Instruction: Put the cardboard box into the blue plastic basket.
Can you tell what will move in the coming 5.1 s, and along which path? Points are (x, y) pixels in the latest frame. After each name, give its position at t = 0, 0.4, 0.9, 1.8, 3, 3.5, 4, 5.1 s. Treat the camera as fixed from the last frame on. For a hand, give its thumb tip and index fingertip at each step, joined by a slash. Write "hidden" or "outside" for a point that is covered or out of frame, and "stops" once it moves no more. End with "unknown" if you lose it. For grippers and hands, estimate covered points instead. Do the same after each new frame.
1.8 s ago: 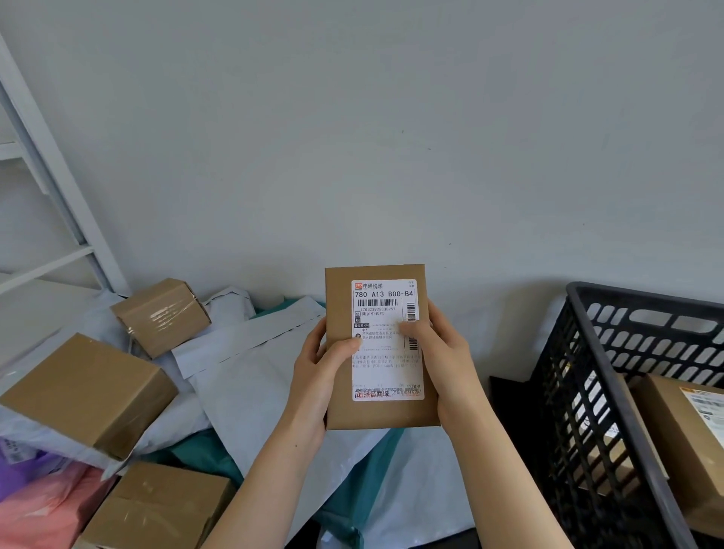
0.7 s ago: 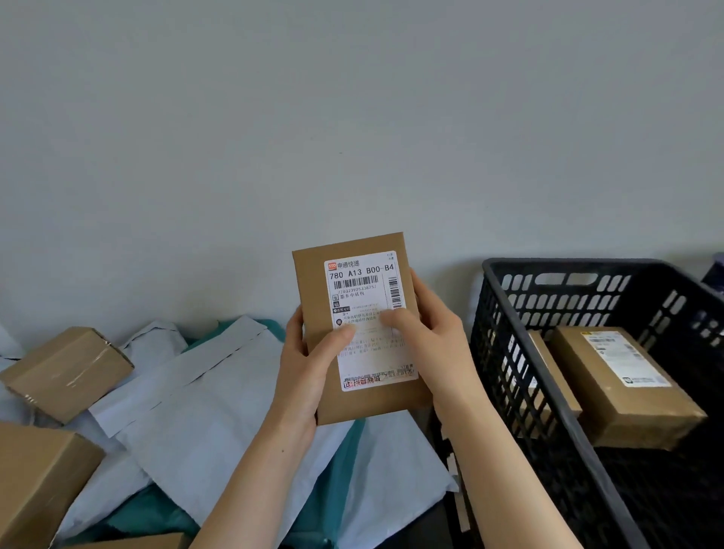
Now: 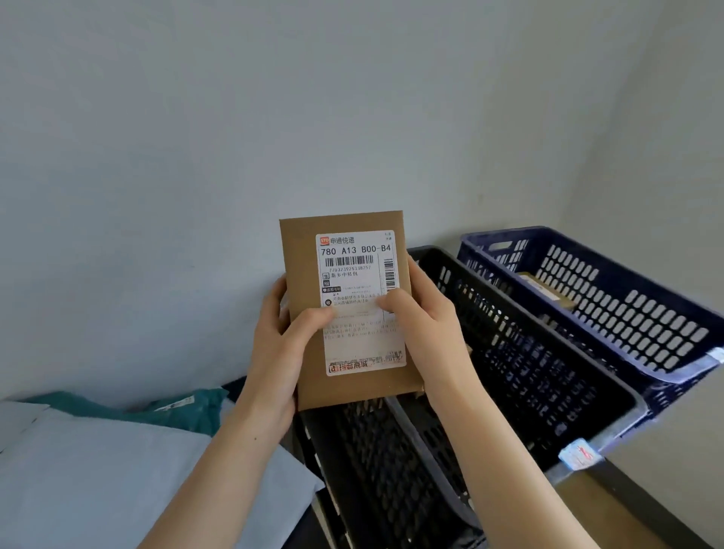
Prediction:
large cardboard box with red-logo label: (351, 308) (496, 283) (670, 272) (594, 238) (517, 276) (509, 279) (508, 279) (519, 274)
left hand: (334, 306)/(310, 273) (489, 282)/(441, 241) (667, 264)/(617, 240) (582, 227)/(572, 228) (528, 274)/(512, 257) (533, 288)/(521, 264) (528, 289)/(519, 263) (557, 261)/(542, 244)
right hand: (385, 297)/(382, 242) (536, 293)/(542, 245) (720, 285)/(722, 254) (626, 256)/(623, 229) (546, 295)/(531, 271) (539, 318)/(518, 309) (541, 312)/(520, 297) (571, 261)/(568, 253)

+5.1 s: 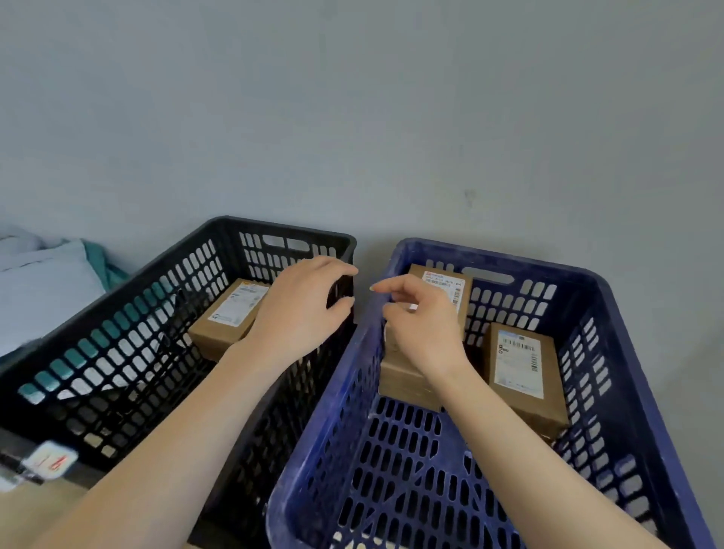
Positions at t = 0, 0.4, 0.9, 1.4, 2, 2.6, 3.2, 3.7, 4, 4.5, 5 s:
left hand: (351, 291)/(357, 261) (193, 282)/(206, 250) outside outside outside outside outside outside outside outside outside
right hand: (393, 306)/(370, 287) (241, 288)/(213, 273) outside outside outside outside outside outside outside outside outside

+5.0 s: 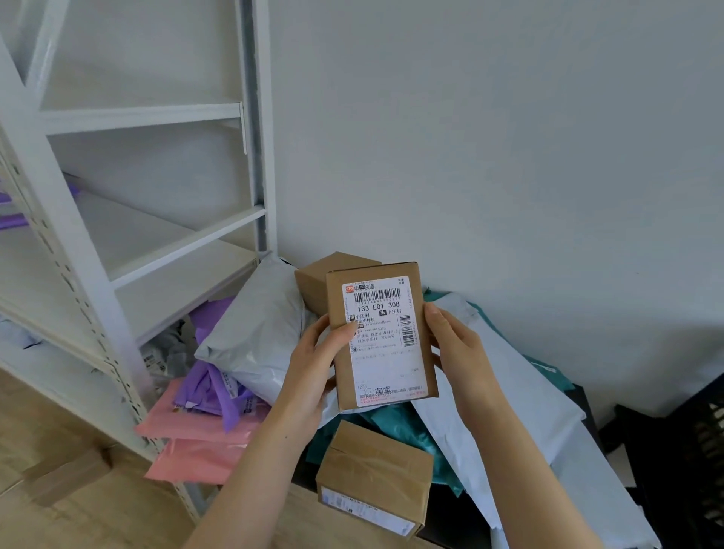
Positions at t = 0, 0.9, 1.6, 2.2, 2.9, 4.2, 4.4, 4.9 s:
small cardboard box with red-logo label: (381, 336) (399, 335) (403, 337) (409, 345) (482, 350) outside outside hidden
left hand: (356, 327)/(349, 311) (370, 331)/(367, 309) (372, 336)/(378, 311) (385, 352)/(383, 317) (452, 344)/(439, 314) outside unknown
right hand: (428, 303)/(406, 302) (444, 309)/(418, 310) (449, 313)/(425, 306) (457, 318)/(430, 317) (538, 344)/(511, 332) unknown

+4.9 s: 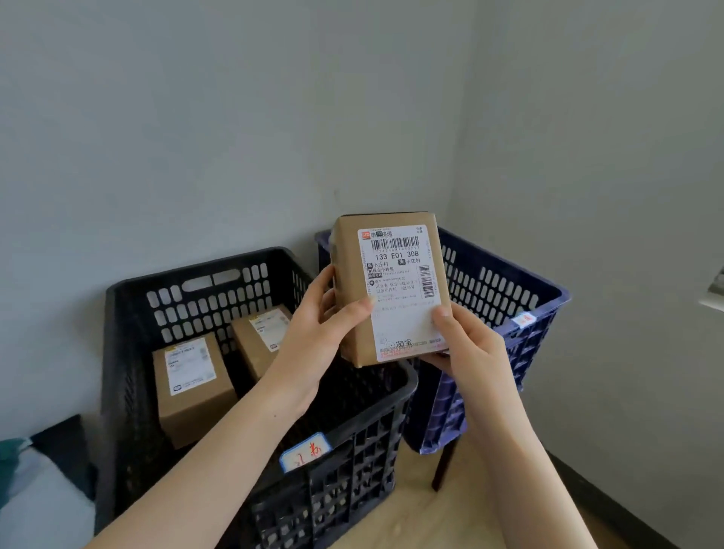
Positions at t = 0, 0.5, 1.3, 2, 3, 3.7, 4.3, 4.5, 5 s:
small cardboard box with red-logo label: (393, 288) (439, 234) (433, 226) (420, 257) (415, 255) (415, 255) (415, 255) (415, 255) hidden
left hand: (376, 300)/(347, 253) (429, 230)/(420, 205) (434, 221)/(423, 211) (421, 266)/(414, 250) (413, 270)/(406, 253) (404, 245)/(397, 226) (320, 266)/(303, 238) (242, 319)/(217, 289) outside
right hand: (437, 307)/(419, 293) (473, 237)/(463, 225) (462, 223)/(455, 216) (439, 262)/(432, 248) (431, 272)/(417, 257) (423, 255)/(409, 245) (353, 265)/(333, 251) (294, 299)/(269, 284) outside

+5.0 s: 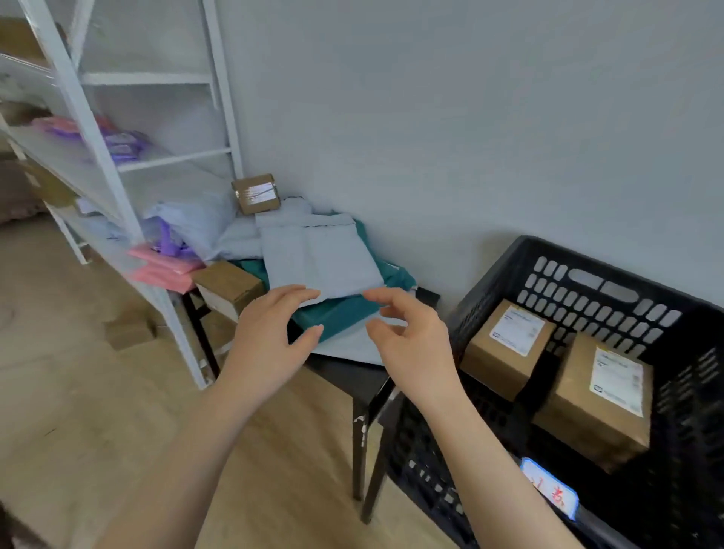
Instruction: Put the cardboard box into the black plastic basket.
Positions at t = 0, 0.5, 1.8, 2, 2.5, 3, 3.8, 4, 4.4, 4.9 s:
cardboard box with blue-logo label: (228, 290) (228, 290) (249, 317) (250, 317) (253, 314) (259, 274) (291, 233) (299, 225) (300, 235) (303, 236)
left hand: (321, 326)/(317, 295) (257, 297)/(257, 273) (217, 271)/(231, 255) (212, 288)/(235, 262) (207, 282)/(235, 256) (205, 229)/(225, 213) (223, 180)/(229, 164) (231, 190)/(246, 189) (238, 203)/(250, 189) (233, 200)/(253, 185)
right hand: (373, 316)/(362, 288) (293, 284)/(282, 267) (236, 280)/(240, 270) (236, 284)/(239, 273) (244, 262)/(238, 253) (259, 215)/(259, 210) (248, 208)/(272, 188) (255, 208)/(276, 204) (252, 208)/(271, 207) (267, 212)/(280, 207)

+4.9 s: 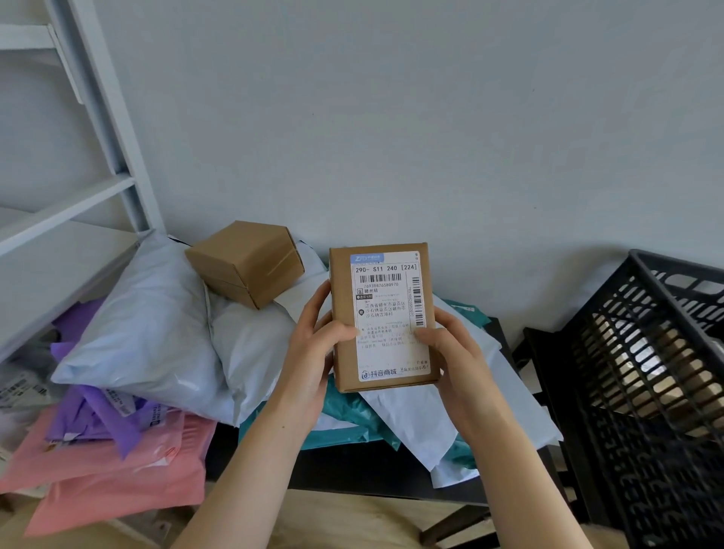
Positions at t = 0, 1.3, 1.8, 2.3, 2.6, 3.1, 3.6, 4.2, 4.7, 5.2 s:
cardboard box with blue-logo label: (385, 317) (386, 329) (389, 331) (500, 331) (617, 367) outside outside outside outside (701, 322)
left hand: (355, 331)/(343, 279) (357, 338)/(354, 290) (361, 339)/(357, 289) (488, 336)/(454, 281) (594, 371)/(554, 307) outside outside outside outside (681, 319)/(665, 303)
right hand: (412, 328)/(412, 306) (428, 358)/(419, 326) (433, 362)/(422, 330) (540, 350)/(533, 322) (679, 396)/(672, 364) outside outside outside outside outside/(717, 324)

